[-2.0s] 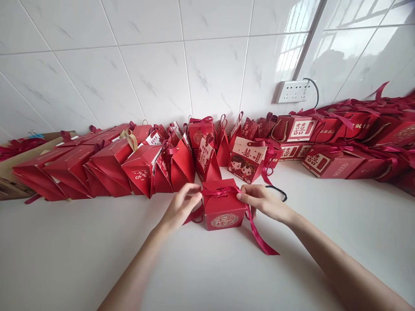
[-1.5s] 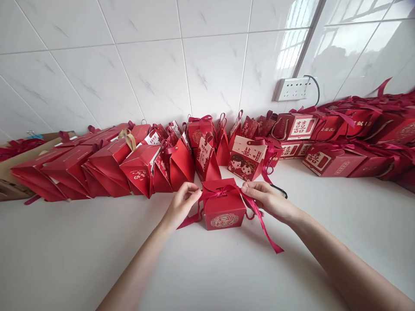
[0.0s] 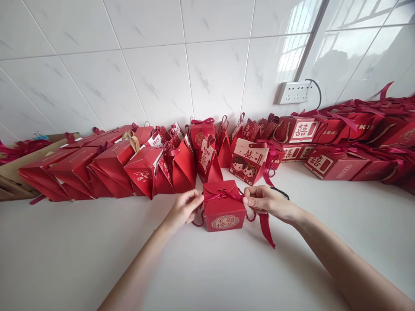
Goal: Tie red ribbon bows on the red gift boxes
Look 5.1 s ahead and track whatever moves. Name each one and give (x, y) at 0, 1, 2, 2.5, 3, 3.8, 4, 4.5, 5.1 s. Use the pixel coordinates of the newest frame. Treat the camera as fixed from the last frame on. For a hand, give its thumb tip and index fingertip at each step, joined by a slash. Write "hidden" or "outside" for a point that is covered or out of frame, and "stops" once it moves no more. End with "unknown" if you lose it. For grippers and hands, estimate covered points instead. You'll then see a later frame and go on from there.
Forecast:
red gift box with round gold emblem: (224, 207) (226, 219) (227, 229) (219, 233) (235, 246) (231, 249) (233, 251) (235, 244) (229, 241)
red satin ribbon: (223, 194) (225, 206) (219, 211) (213, 211) (224, 218) (223, 233) (224, 233) (231, 211) (226, 218)
left hand: (207, 194)/(197, 205) (206, 211)/(189, 215) (198, 215)/(188, 216) (190, 214)/(194, 212) (215, 214)/(206, 223) (185, 246)/(192, 258) (185, 244)/(191, 258) (234, 199)/(239, 204) (224, 206)/(224, 210)
right hand: (241, 201)/(253, 205) (250, 208)/(264, 207) (229, 207)/(225, 215) (221, 206)/(218, 217) (227, 214)/(230, 224) (227, 215)/(234, 227) (228, 214)/(234, 227) (231, 206)/(229, 216) (228, 216)/(230, 215)

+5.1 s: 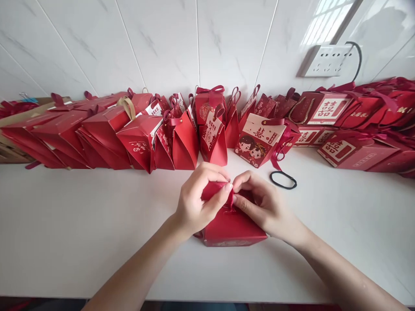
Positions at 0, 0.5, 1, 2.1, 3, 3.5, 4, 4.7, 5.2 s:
red gift box with round gold emblem: (232, 221) (234, 224) (231, 225) (241, 222) (240, 222) (235, 220) (235, 215) stops
red satin ribbon: (230, 196) (224, 195) (225, 199) (235, 192) (236, 193) (233, 194) (231, 188) (235, 195) (236, 199)
left hand: (229, 183)/(229, 188) (231, 184)/(220, 184) (230, 176)/(220, 178) (239, 199)/(237, 205) (233, 188)/(239, 200) (228, 187)/(233, 201) (229, 186)/(234, 201) (227, 192)/(216, 205) (220, 198)/(207, 206)
right hand: (232, 195)/(234, 194) (227, 204)/(221, 195) (229, 203)/(222, 208) (236, 189)/(238, 196) (241, 185)/(243, 187) (246, 196)/(244, 200) (235, 191)/(236, 194) (244, 201)/(250, 208) (252, 209)/(258, 213)

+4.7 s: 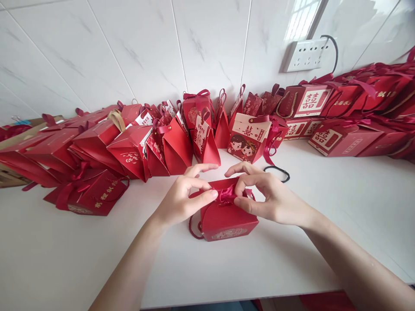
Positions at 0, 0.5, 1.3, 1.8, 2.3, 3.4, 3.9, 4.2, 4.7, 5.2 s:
red satin ribbon: (226, 195) (227, 199) (229, 200) (231, 202) (231, 202) (227, 204) (235, 201) (236, 203) (237, 200) (231, 200)
left hand: (218, 193)/(208, 207) (212, 200)/(199, 209) (209, 208)/(195, 212) (217, 200)/(204, 213) (214, 203)/(200, 220) (210, 217)/(217, 205) (222, 206)/(229, 210) (222, 208)/(230, 211) (222, 210)/(235, 211) (225, 210)/(235, 189)
right hand: (234, 200)/(241, 206) (244, 206)/(249, 210) (247, 196)/(256, 203) (247, 210)/(258, 212) (248, 209)/(258, 217) (243, 189)/(234, 197) (242, 188)/(245, 196) (244, 189)/(253, 192) (244, 177)/(246, 176) (239, 167)/(242, 176)

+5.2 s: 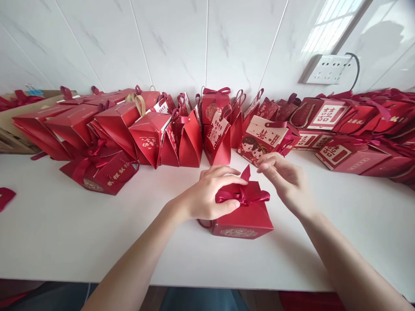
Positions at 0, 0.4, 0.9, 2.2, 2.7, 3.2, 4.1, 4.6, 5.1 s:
red gift box with round gold emblem: (241, 213) (240, 216) (241, 212) (237, 211) (240, 213) (241, 218) (239, 187) (239, 185) (239, 191)
red satin ribbon: (243, 195) (231, 197) (236, 196) (237, 202) (239, 205) (239, 209) (241, 179) stops
left hand: (237, 203)/(247, 185) (237, 205)/(239, 191) (236, 203)/(242, 167) (222, 210)/(204, 211) (219, 206)/(201, 215) (214, 212)/(198, 212) (216, 165)/(210, 150) (232, 193)/(218, 152) (214, 163)/(212, 155)
right hand: (257, 165)/(257, 174) (228, 193)/(233, 200) (240, 182)/(243, 190) (259, 203)/(266, 224) (263, 212)/(278, 234) (270, 222)/(281, 234) (284, 159)/(282, 176) (259, 179)/(247, 157) (271, 160)/(268, 182)

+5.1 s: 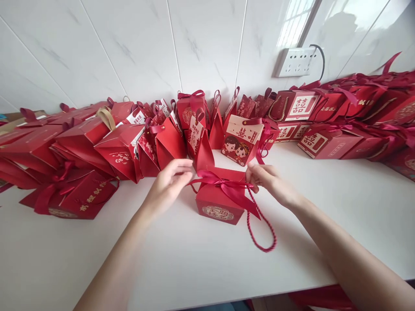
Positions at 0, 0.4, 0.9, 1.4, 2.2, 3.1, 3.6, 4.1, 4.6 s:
red satin ribbon: (224, 183) (220, 184) (221, 186) (222, 188) (224, 188) (217, 189) (217, 189) (220, 186) (221, 185)
left hand: (191, 172)/(191, 163) (204, 179)/(200, 169) (210, 201)/(220, 197) (211, 189)/(220, 181) (212, 193)/(225, 185) (207, 178)/(198, 186) (203, 176)/(193, 190) (202, 178)/(194, 192) (199, 177)/(192, 192)
right hand: (248, 161)/(249, 183) (231, 218)/(225, 171) (234, 211)/(225, 169) (241, 188)/(259, 207) (250, 226)/(268, 243) (224, 172)/(226, 180) (228, 178)/(232, 188) (231, 173)/(230, 181) (233, 170)/(227, 172)

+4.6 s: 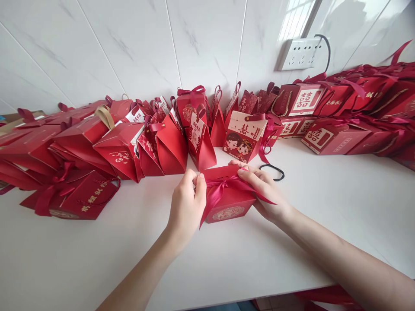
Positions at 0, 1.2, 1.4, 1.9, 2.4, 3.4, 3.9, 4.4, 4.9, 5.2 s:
red gift box with round gold emblem: (227, 194) (227, 199) (226, 199) (222, 190) (222, 185) (222, 185) (221, 196) (223, 200) stops
red satin ribbon: (224, 183) (225, 187) (224, 187) (219, 177) (218, 173) (222, 176) (220, 186) stops
left hand: (201, 176)/(195, 191) (210, 193)/(198, 209) (211, 193)/(194, 207) (209, 194)/(191, 206) (212, 197)/(197, 206) (223, 214)/(226, 214) (197, 171)/(198, 182) (206, 175)/(202, 184) (203, 182)/(202, 178) (207, 178)/(201, 187)
right hand: (237, 167)/(231, 170) (247, 198)/(268, 209) (247, 198)/(262, 210) (248, 188)/(252, 207) (247, 190)/(253, 209) (233, 160)/(233, 167) (226, 176)/(234, 179) (229, 180)/(242, 186) (231, 186)/(243, 184) (234, 180)/(244, 187)

